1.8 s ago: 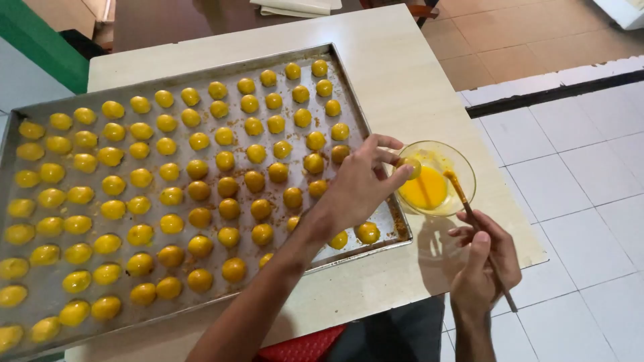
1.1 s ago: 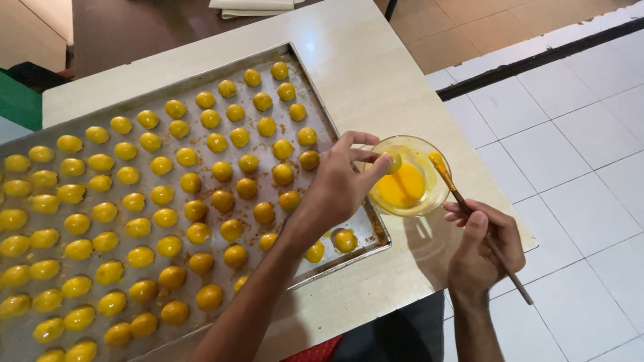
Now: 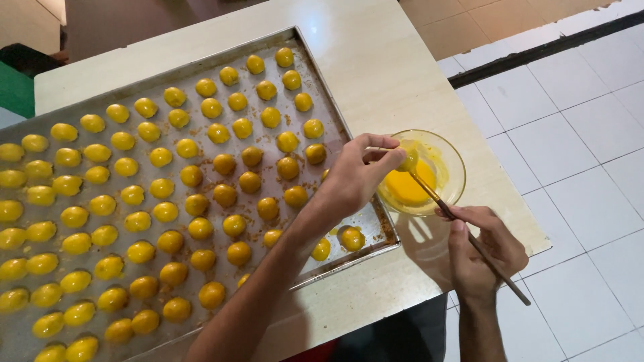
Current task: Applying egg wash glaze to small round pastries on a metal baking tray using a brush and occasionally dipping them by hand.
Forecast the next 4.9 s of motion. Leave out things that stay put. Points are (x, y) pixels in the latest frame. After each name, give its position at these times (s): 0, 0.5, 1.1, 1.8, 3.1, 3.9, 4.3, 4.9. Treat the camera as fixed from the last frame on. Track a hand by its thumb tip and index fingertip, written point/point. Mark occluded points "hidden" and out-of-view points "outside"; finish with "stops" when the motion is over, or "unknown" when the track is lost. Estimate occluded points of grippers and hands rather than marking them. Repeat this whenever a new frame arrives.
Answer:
long wooden-handled brush: (466, 230) (472, 227) (468, 233) (467, 224) (489, 214) (488, 228) (487, 220) (519, 203)
left hand: (403, 152)/(399, 148) (409, 169)/(400, 155) (410, 168)/(403, 152) (411, 162)/(398, 154) (400, 162)/(387, 154) (400, 163)/(390, 151) (404, 163)/(390, 151) (401, 155)/(388, 144)
right hand: (457, 217)/(453, 211) (468, 216)/(467, 205) (462, 219)/(458, 212) (463, 217)/(464, 206) (470, 180)/(460, 176) (433, 199)/(432, 199) (444, 189)/(446, 188) (472, 171)/(473, 171)

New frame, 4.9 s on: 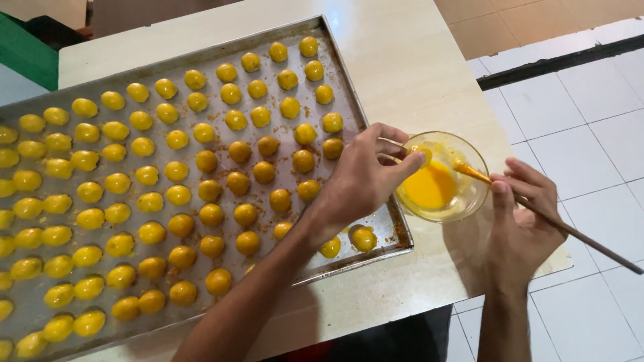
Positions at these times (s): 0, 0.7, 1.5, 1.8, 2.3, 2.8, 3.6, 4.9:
long wooden-handled brush: (545, 217) (528, 201) (531, 207) (505, 262) outside outside (540, 323) (571, 322)
glass bowl of egg wash: (441, 176) (440, 175) (470, 193) (449, 247) (294, 351) (264, 356) (450, 280) (468, 248)
small round yellow pastry: (420, 157) (424, 158) (444, 177) (413, 246) outside outside (417, 265) (431, 228)
left hand: (424, 156)/(410, 144) (430, 161)/(413, 145) (449, 182)/(434, 161) (417, 261)/(403, 226) outside/(234, 356) outside/(203, 357) (420, 277)/(409, 252) (441, 235)/(423, 213)
right hand: (498, 178)/(498, 179) (480, 176)/(479, 177) (518, 192)/(523, 194) (503, 249)/(508, 254) (337, 344)/(335, 347) (300, 338)/(299, 340) (501, 284)/(503, 289) (500, 270)/(511, 259)

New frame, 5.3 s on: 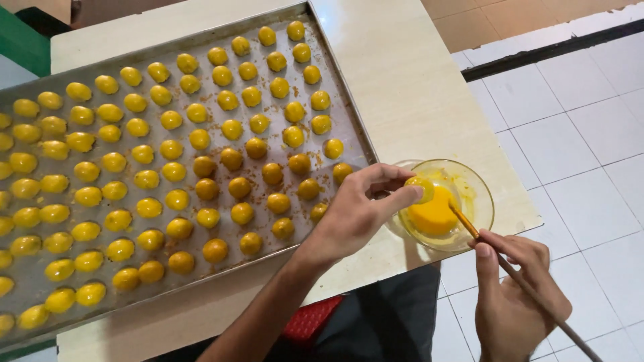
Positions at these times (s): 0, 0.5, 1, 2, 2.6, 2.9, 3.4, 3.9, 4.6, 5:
long wooden-handled brush: (519, 280) (504, 287) (529, 287) (525, 287) (507, 292) (526, 286) (495, 289) (533, 281) (536, 286) (508, 290)
small round yellow pastry: (419, 189) (451, 186) (452, 201) (455, 200) (456, 194) (454, 198) (455, 195) (455, 203) stops
left hand: (421, 191)/(419, 180) (453, 188)/(441, 174) (454, 202)/(446, 191) (455, 205)/(450, 188) (460, 197)/(451, 180) (458, 203)/(449, 185) (457, 198)/(449, 182) (459, 207)/(445, 188) (461, 208)/(450, 187) (464, 204)/(453, 186)
right hand: (483, 240)/(487, 231) (473, 251)/(476, 247) (499, 254)/(497, 247) (505, 260)/(503, 255) (479, 265)/(478, 256) (505, 256)/(498, 250) (472, 265)/(472, 258) (521, 265)/(521, 256) (522, 264)/(516, 255) (496, 271)/(492, 264)

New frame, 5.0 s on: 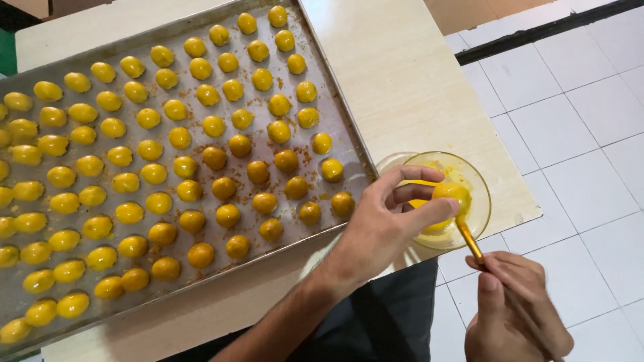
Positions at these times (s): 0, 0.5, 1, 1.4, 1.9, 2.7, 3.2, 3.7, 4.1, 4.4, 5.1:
long wooden-handled brush: (503, 291) (538, 285) (551, 285) (554, 285) (514, 202) (173, 273) (286, 204) (339, 177) (299, 209) (295, 270) (511, 255)
small round yellow pastry: (451, 199) (449, 206) (450, 208) (449, 210) (355, 227) (11, 302) hidden hidden hidden (38, 278) (38, 278)
left hand: (455, 203)/(444, 182) (450, 220)/(437, 183) (453, 226)/(442, 183) (452, 227)/(442, 182) (335, 265)/(335, 206) outside (8, 306)/outside outside outside (109, 298)/(91, 295) (312, 270)/(308, 265)
right hand: (491, 270)/(487, 263) (532, 274)/(528, 261) (539, 264)/(523, 271) (540, 260)/(524, 267) (520, 222)/(519, 216) (183, 277)/(183, 266) (313, 217)/(294, 196) (356, 171)/(345, 181) (333, 219)/(308, 207) (288, 269)/(287, 248) (457, 227)/(457, 221)

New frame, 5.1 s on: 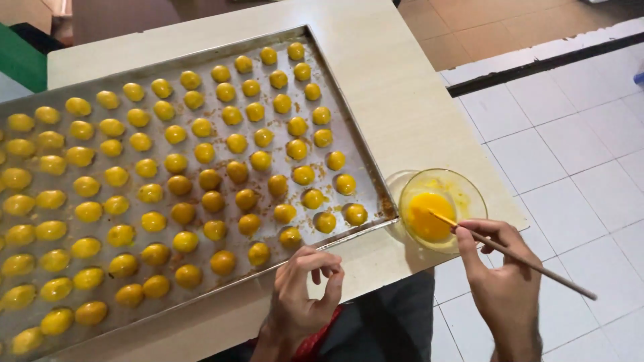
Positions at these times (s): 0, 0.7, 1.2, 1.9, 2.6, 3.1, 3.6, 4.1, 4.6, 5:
long wooden-handled brush: (509, 253) (496, 277) (488, 293) (489, 300) (443, 201) (85, 266) (5, 288) (6, 285) (1, 277) (31, 284)
left hand: (338, 267)/(336, 262) (328, 271)/(323, 261) (323, 269)/(318, 261) (322, 269)/(319, 260) (74, 342)/(83, 333) outside outside outside outside outside
right hand: (461, 231)/(460, 226) (463, 245)/(461, 230) (460, 264)/(464, 249) (459, 270)/(467, 254) (462, 222)/(455, 213) (63, 271)/(63, 261) outside outside outside (12, 307)/(8, 300)

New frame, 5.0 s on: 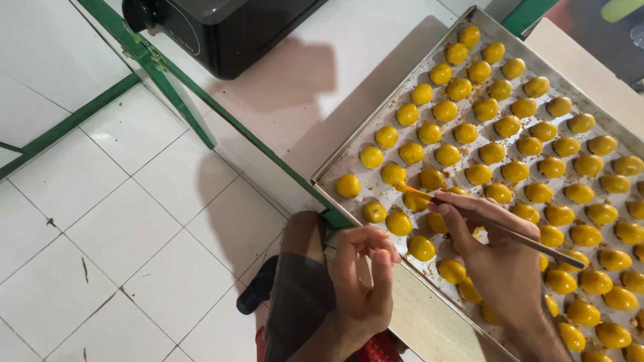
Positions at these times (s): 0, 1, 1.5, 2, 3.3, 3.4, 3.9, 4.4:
long wooden-handled brush: (489, 224) (480, 231) (494, 216) (501, 235) outside outside outside outside
small round yellow pastry: (373, 211) (373, 211) (373, 211) (373, 211) (375, 199) (393, 200) outside outside
left hand: (384, 252)/(387, 238) (365, 251)/(364, 233) (368, 253)/(366, 233) (382, 254)/(388, 245) (373, 218)/(374, 197) (392, 219)/(391, 192) outside outside
right hand: (438, 209)/(434, 196) (429, 212)/(428, 194) (446, 196)/(444, 182) (458, 211)/(449, 200) outside outside outside outside

